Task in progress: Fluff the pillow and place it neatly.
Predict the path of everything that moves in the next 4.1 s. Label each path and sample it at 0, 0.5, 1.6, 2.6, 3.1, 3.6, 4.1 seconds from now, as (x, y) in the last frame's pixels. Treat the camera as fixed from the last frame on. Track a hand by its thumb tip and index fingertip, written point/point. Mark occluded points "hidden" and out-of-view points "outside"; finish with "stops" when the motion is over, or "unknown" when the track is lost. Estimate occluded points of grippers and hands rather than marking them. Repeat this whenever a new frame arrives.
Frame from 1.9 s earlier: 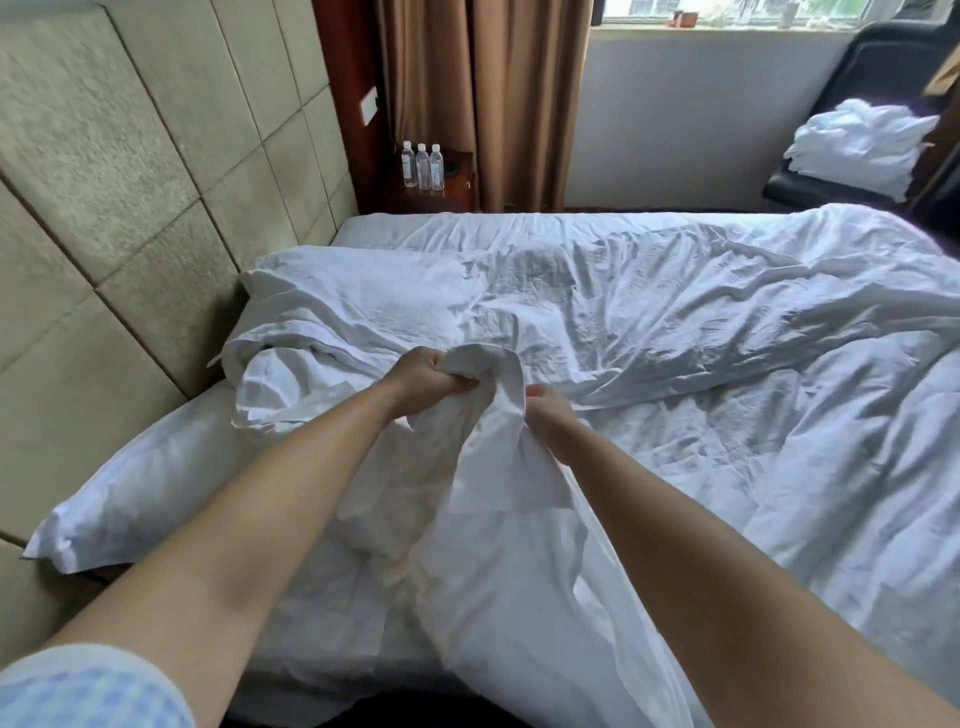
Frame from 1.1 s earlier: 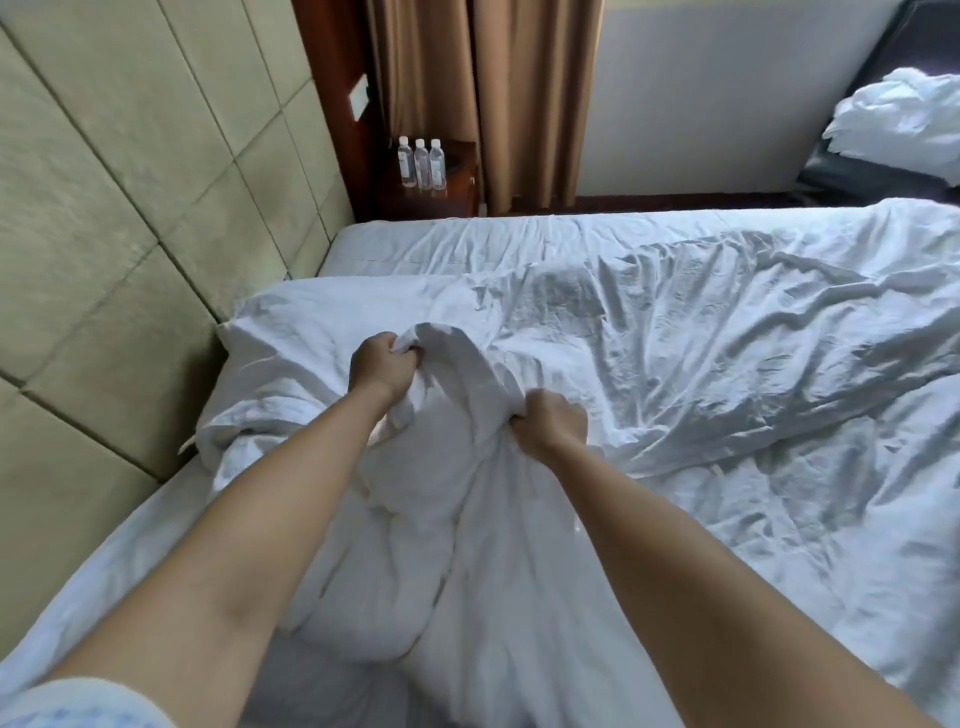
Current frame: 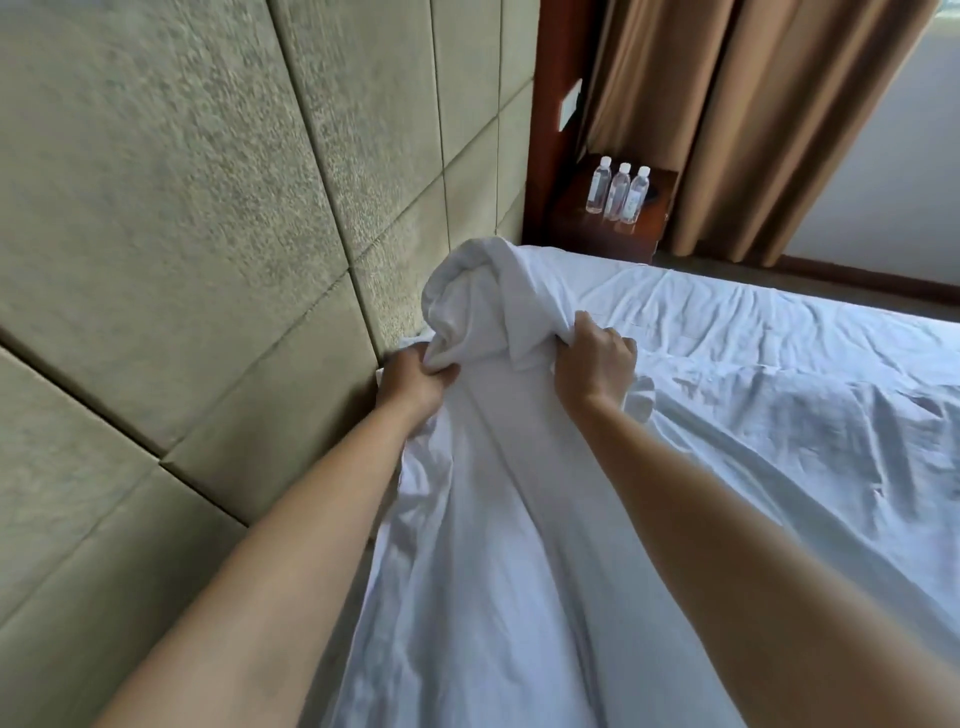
white duvet: (600, 540) (681, 524) (772, 503) (772, 503) outside outside outside
left hand: (458, 364)/(450, 362) (468, 442)/(427, 436) (710, 706)/(704, 626) outside outside outside outside
right hand: (577, 335)/(578, 336) (531, 435)/(555, 380) outside/(848, 679) outside outside outside outside

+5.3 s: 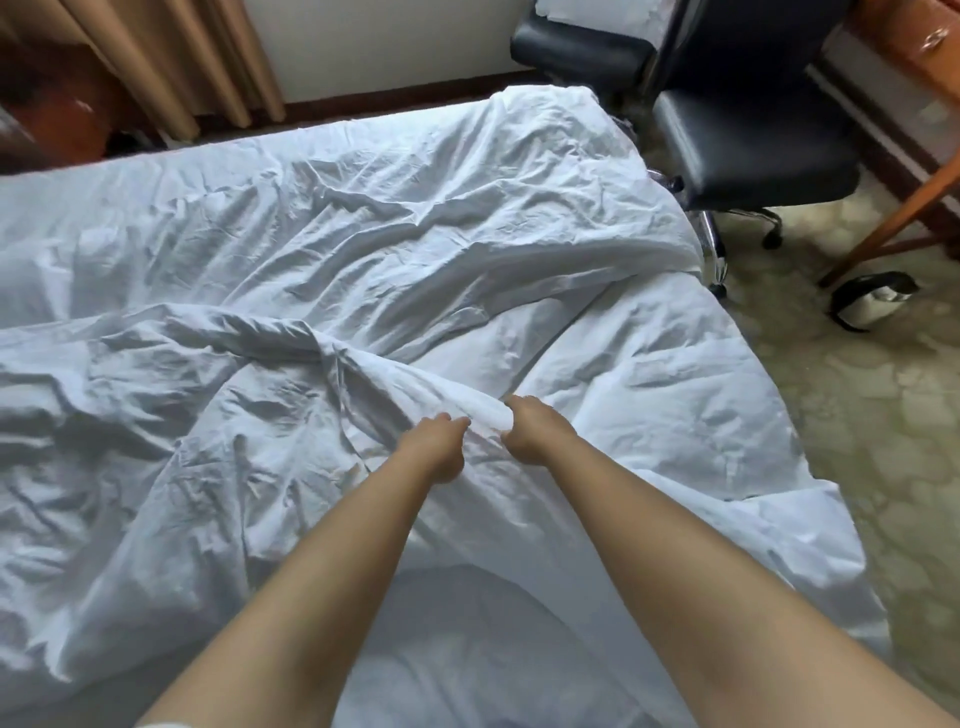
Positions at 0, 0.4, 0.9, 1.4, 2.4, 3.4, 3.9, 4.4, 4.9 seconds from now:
white duvet: (405, 368) (401, 368) (401, 368) (401, 368) (641, 462) (742, 388) (829, 199) (641, 212) (627, 201)
left hand: (446, 445)/(465, 415) (497, 518)/(515, 470) (639, 652)/(650, 590) (728, 670)/(660, 647) (788, 624)/(757, 618) (888, 484)/(893, 483) (898, 287)/(891, 291) (772, 301)/(775, 297) (710, 265)/(723, 240)
right hand: (506, 428)/(507, 406) (590, 522)/(587, 487) (720, 669)/(714, 610) (801, 665)/(765, 609) (849, 626)/(800, 599) (900, 508)/(852, 484) (919, 337)/(844, 333) (749, 267)/(717, 284) (704, 262)/(667, 272)

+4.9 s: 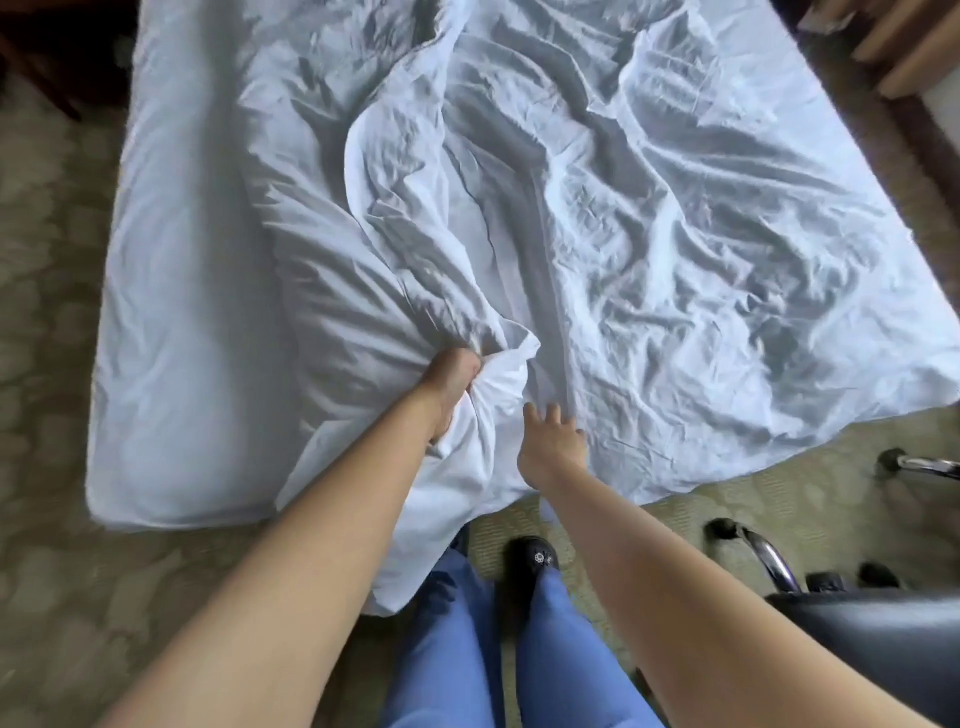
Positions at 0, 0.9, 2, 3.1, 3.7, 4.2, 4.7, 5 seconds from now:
white duvet: (510, 195) (521, 205) (526, 187) (511, 214) (578, 148) (648, 128) (658, 142) (683, 137)
left hand: (474, 383)/(499, 388) (453, 435)/(459, 436) (421, 537)/(409, 527) (451, 562)/(429, 490) (624, 505)/(601, 505) outside/(927, 461) (865, 549)/(854, 520) outside
right hand: (541, 450)/(533, 401) (579, 427)/(572, 413) (466, 524)/(462, 518) (442, 485)/(452, 506) (725, 334)/(715, 394) outside outside outside

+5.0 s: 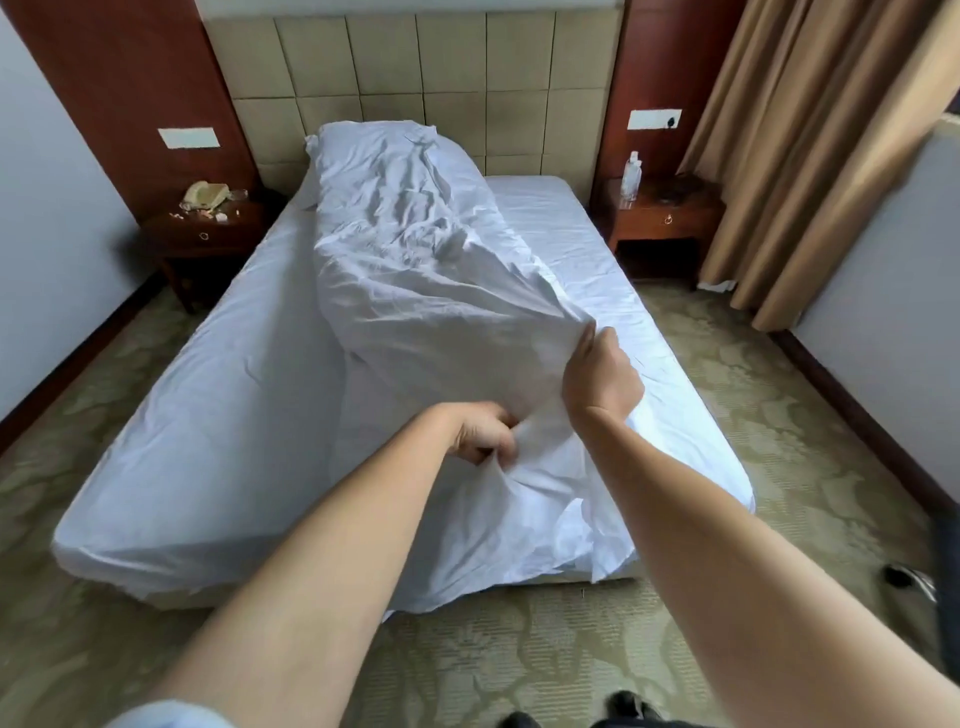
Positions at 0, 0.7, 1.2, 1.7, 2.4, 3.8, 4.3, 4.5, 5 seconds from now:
white duvet: (458, 323) (473, 336) (473, 336) (472, 333) (512, 315) (514, 297) (526, 297) (513, 321) (512, 341)
left hand: (506, 473)/(525, 458) (523, 473)/(529, 466) (528, 454)/(534, 449) (517, 412)/(515, 401) (605, 446)/(540, 414) (624, 384)/(617, 387) (651, 376)/(649, 373) (665, 422)/(674, 420) (661, 442)/(649, 438)
right hand: (598, 323)/(599, 347) (602, 457)/(608, 444) (583, 453)/(585, 457) (527, 432)/(544, 443) (591, 380)/(591, 393) (607, 344)/(600, 355) (633, 331)/(624, 346) (650, 397)/(644, 407) (695, 424)/(686, 430)

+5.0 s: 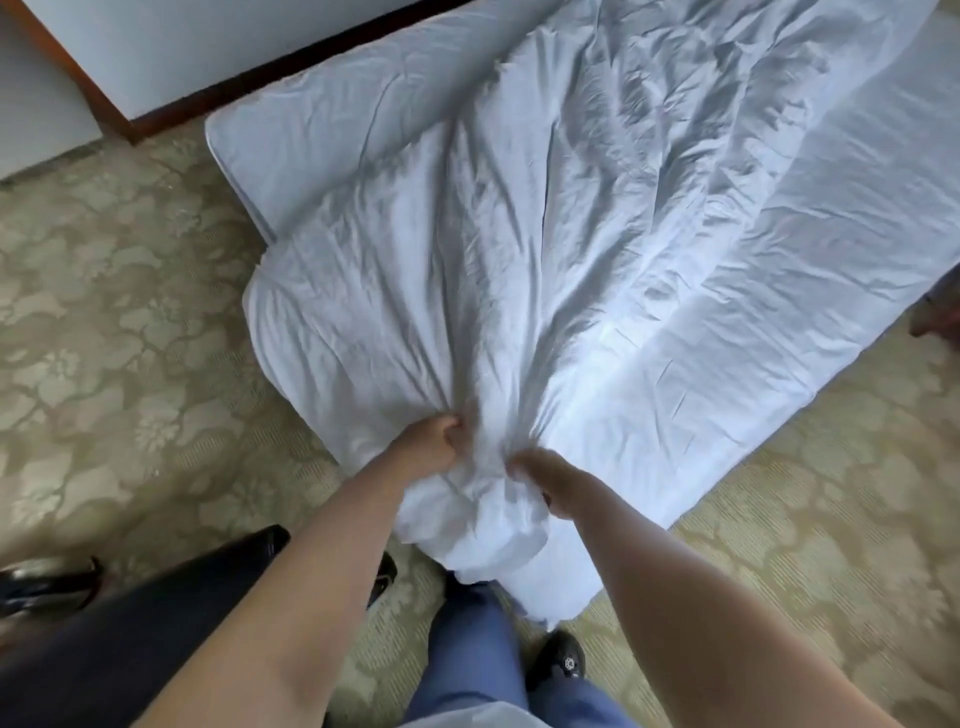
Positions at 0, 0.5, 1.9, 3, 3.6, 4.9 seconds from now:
white duvet: (547, 233) (542, 240) (591, 169) (591, 169) (573, 165) (690, 97)
left hand: (452, 449)/(469, 438) (440, 525)/(458, 491) (719, 367)/(709, 336) (669, 255)/(664, 236) (628, 256)/(597, 219) (738, 175)/(726, 187)
right hand: (516, 485)/(502, 476) (541, 534)/(552, 506) (782, 348)/(766, 315) (710, 223)/(681, 217) (637, 171)/(627, 177) (794, 108)/(768, 117)

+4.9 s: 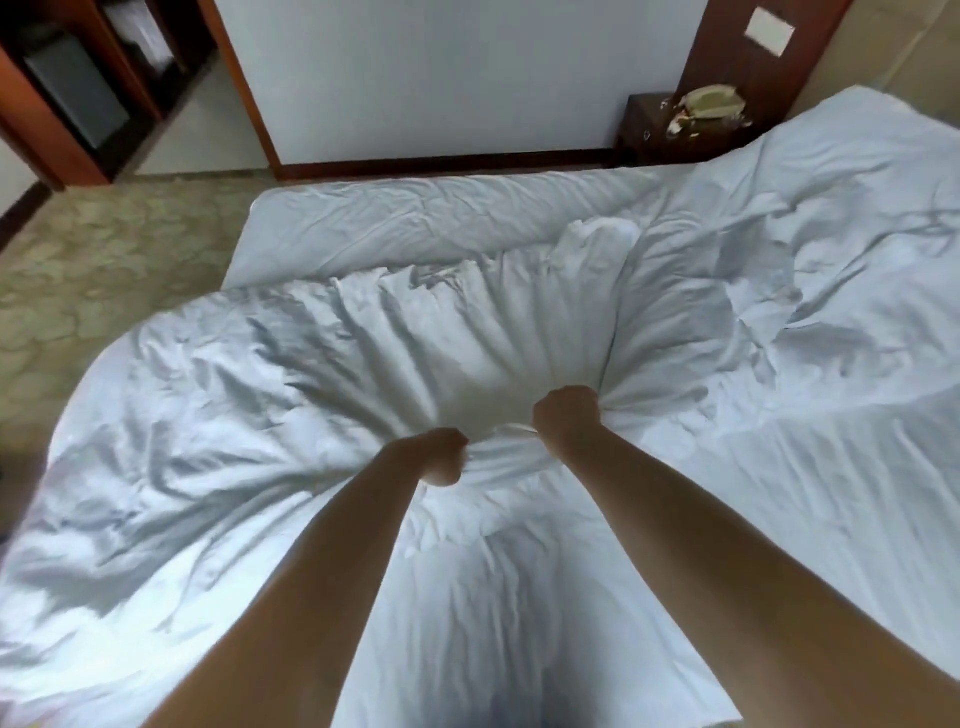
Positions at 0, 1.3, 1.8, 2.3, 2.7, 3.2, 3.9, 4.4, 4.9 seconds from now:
white duvet: (502, 353) (516, 354) (516, 354) (516, 354) (516, 354) (516, 354) (694, 288) (685, 294) (777, 255)
left hand: (444, 460)/(449, 463) (422, 492)/(445, 459) (488, 519)/(509, 475) (668, 486)/(657, 441) (752, 438)/(736, 401) (759, 366)/(748, 338) (693, 341)/(694, 314) (705, 357)/(690, 323) (769, 310)/(766, 298)
right hand: (559, 419)/(551, 411) (519, 480)/(518, 439) (578, 525)/(579, 464) (746, 477)/(730, 422) (819, 415)/(800, 378) (835, 350)/(813, 323) (751, 332)/(725, 303) (749, 342)/(742, 328) (831, 310)/(824, 296)

